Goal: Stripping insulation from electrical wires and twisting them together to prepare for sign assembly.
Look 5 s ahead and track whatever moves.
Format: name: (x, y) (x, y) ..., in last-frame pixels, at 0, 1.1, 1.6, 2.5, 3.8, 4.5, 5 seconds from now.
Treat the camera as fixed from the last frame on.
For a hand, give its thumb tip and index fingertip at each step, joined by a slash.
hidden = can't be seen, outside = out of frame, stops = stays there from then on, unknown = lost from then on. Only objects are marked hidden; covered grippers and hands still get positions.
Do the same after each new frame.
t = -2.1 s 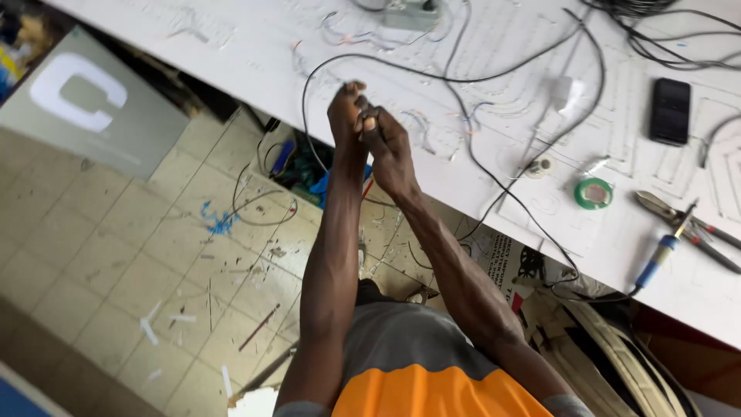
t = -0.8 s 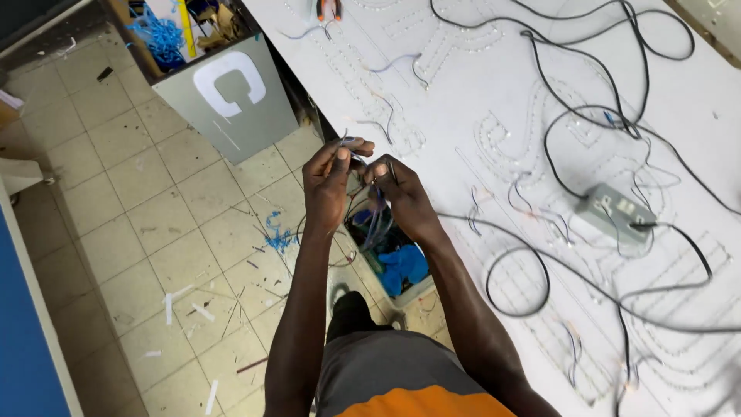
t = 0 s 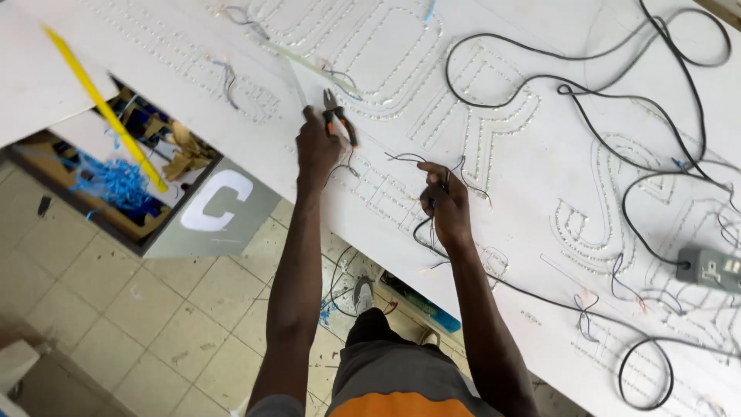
orange and black pliers: (336, 116) outside outside outside outside stops
long black cable: (556, 303) outside outside outside outside outside outside
short thin blue and brown wires: (408, 159) outside (702, 416) outside hidden hidden hidden
left hand: (330, 136)/(313, 111) outside outside outside outside outside outside
right hand: (432, 178)/(420, 164) outside outside outside outside outside outside

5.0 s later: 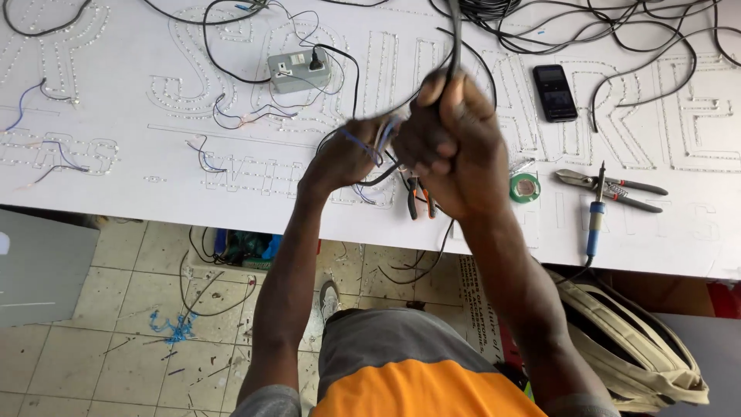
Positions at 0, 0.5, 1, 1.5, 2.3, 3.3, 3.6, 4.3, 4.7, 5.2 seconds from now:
long black cable: (376, 180) (399, 163) (382, 136) (355, 172) (332, 132) (350, 163) (281, 166) (299, 128) (316, 132) (316, 123)
thin blue and brown wire pair: (373, 145) (283, 137) (396, 245) (368, 213) (292, 137) (300, 145) (242, 155) (391, 211) (378, 183) (335, 215)
left hand: (392, 134)/(398, 133) (370, 186)/(393, 173) (412, 167)/(426, 155) (297, 152)/(310, 135) (294, 172)/(298, 163) (272, 105)/(263, 106) (131, 81)/(139, 85) (390, 180)/(397, 192) (376, 200)/(375, 206) (314, 182)/(297, 153)
right hand: (451, 86)/(425, 103) (530, 69)/(508, 74) (429, 169)/(421, 165) (380, 243)/(373, 246) (347, 201)/(332, 212) (301, 186)/(321, 207) (400, 245)/(410, 267) (409, 167)/(385, 174) (524, 137)/(522, 95) (400, 154)/(406, 124)

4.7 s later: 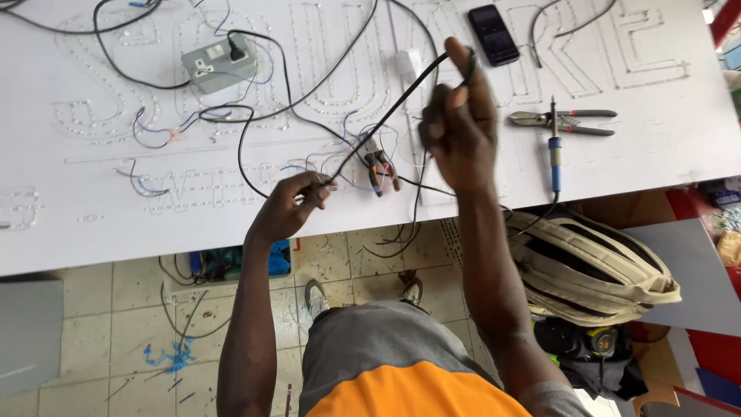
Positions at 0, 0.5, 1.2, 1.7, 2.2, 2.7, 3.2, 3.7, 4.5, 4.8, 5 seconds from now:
long black cable: (243, 133) (241, 124) (242, 125) (258, 132) (295, 153) (266, 158) (280, 141) (276, 134) (285, 138) stops
thin blue and brown wire pair: (330, 171) (286, 219) (283, 165) (295, 141) (267, 108) (209, 118) (356, 204) (345, 202) (308, 259) (394, 213) (403, 206)
left hand: (331, 190)/(332, 196) (253, 190)/(226, 162) (251, 173)/(277, 187) (242, 167)/(245, 164) (234, 90)/(234, 94) (138, 60)/(143, 69) (352, 218)/(350, 228) (324, 248)/(329, 268) (282, 257)/(283, 242) (390, 225)/(401, 218) (392, 216)/(404, 231)
right hand: (464, 93)/(453, 47) (344, 136)/(342, 103) (276, 215)/(268, 182) (331, 183)/(331, 213) (245, 195)/(256, 210) (340, 288)/(347, 296) (361, 227)/(339, 210) (351, 223)/(335, 228) (457, 191)/(441, 199) (366, 253)/(358, 265) (372, 256)/(361, 262)

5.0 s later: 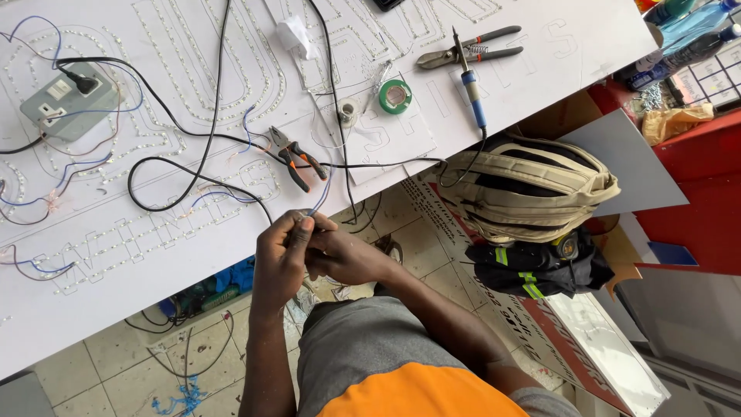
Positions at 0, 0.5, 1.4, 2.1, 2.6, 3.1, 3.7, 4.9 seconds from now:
long black cable: (168, 162) (165, 160) (156, 153) stops
thin blue and brown wire pair: (321, 197) (256, 239) (140, 314) (100, 302) (73, 337) (34, 385) (176, 264) (410, 176)
left hand: (307, 215)/(327, 224) (251, 230)/(273, 235) (117, 301)/(144, 288) (83, 304)/(112, 294) (54, 335)/(80, 321) (22, 381)/(53, 381) (178, 270)/(202, 273) (411, 185)/(424, 202)
right hand: (309, 257)/(300, 266) (293, 258)/(283, 255) (137, 208)/(121, 178) (140, 209)/(120, 185) (12, 248)/(60, 243) outside (134, 228)/(132, 201) (411, 175)/(395, 165)

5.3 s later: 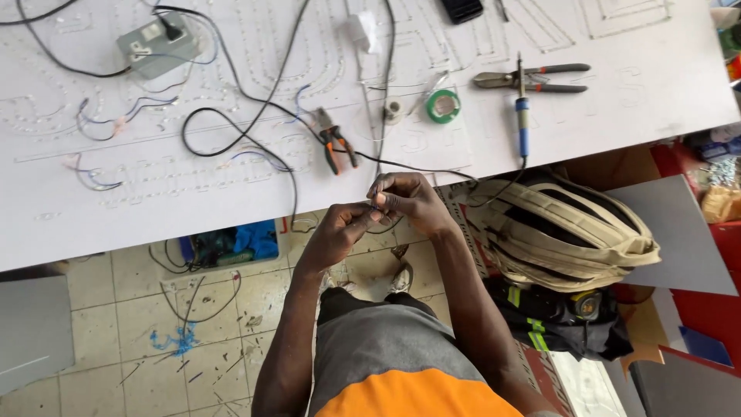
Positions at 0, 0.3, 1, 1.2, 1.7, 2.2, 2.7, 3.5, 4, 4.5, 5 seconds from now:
orange and black pliers: (332, 139) (332, 139) (332, 139) (332, 139) (332, 139) (332, 139) (332, 139) (332, 139) (341, 129) (348, 138) (326, 147)
thin blue and brown wire pair: (374, 204) (332, 198) (338, 183) (356, 183) (360, 185) (369, 183) (344, 169) (311, 150) (305, 138) (312, 112) (292, 115)
left hand: (378, 209)/(382, 232) (329, 205)/(333, 221) (337, 188)/(340, 198) (354, 182)/(355, 195) (348, 194)/(355, 204) (343, 208)/(354, 209) (317, 191)/(325, 195) (314, 166)/(321, 167) (306, 159)/(314, 159) (319, 124)/(324, 119) (293, 119)/(298, 113)
right hand: (374, 199)/(375, 200) (335, 182)/(337, 178) (338, 175)/(342, 161) (357, 175)/(359, 155) (378, 164)/(380, 162) (407, 142)/(407, 142) (385, 132)/(386, 129) (327, 164)/(340, 115) (352, 134)/(339, 122) (355, 140)/(342, 127) (340, 146)/(335, 130)

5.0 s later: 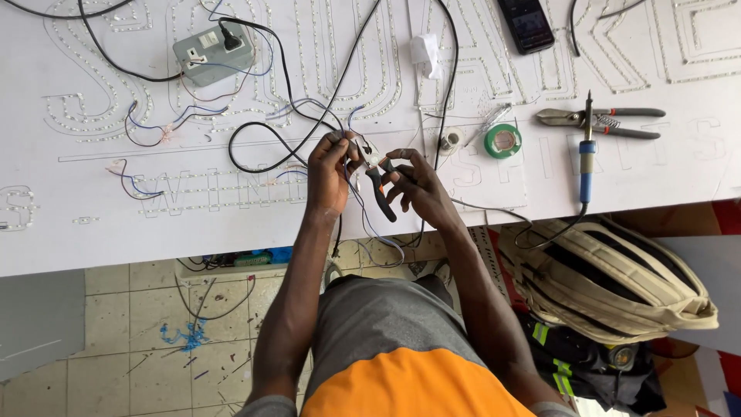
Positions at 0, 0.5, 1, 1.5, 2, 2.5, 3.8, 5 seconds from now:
orange and black pliers: (377, 175) (402, 172) (413, 184) (395, 169) (381, 161) (396, 161) (417, 181) (472, 110)
thin blue and brown wire pair: (345, 137) (357, 136) (386, 136) (390, 114) (400, 126) (406, 122) (405, 140) (407, 145)
left hand: (345, 141)/(351, 136) (355, 156)/(364, 154) (385, 163)/(395, 157) (378, 145)/(389, 143) (370, 155)/(378, 115) (386, 158)/(387, 117) (411, 144)/(418, 139) (392, 156)/(393, 164)
right hand: (392, 175)/(388, 157) (422, 164)/(384, 158) (417, 194)/(396, 176) (378, 186)/(386, 162) (368, 178)/(369, 158) (391, 180)/(394, 162) (433, 195)/(427, 183) (445, 125)/(454, 109)

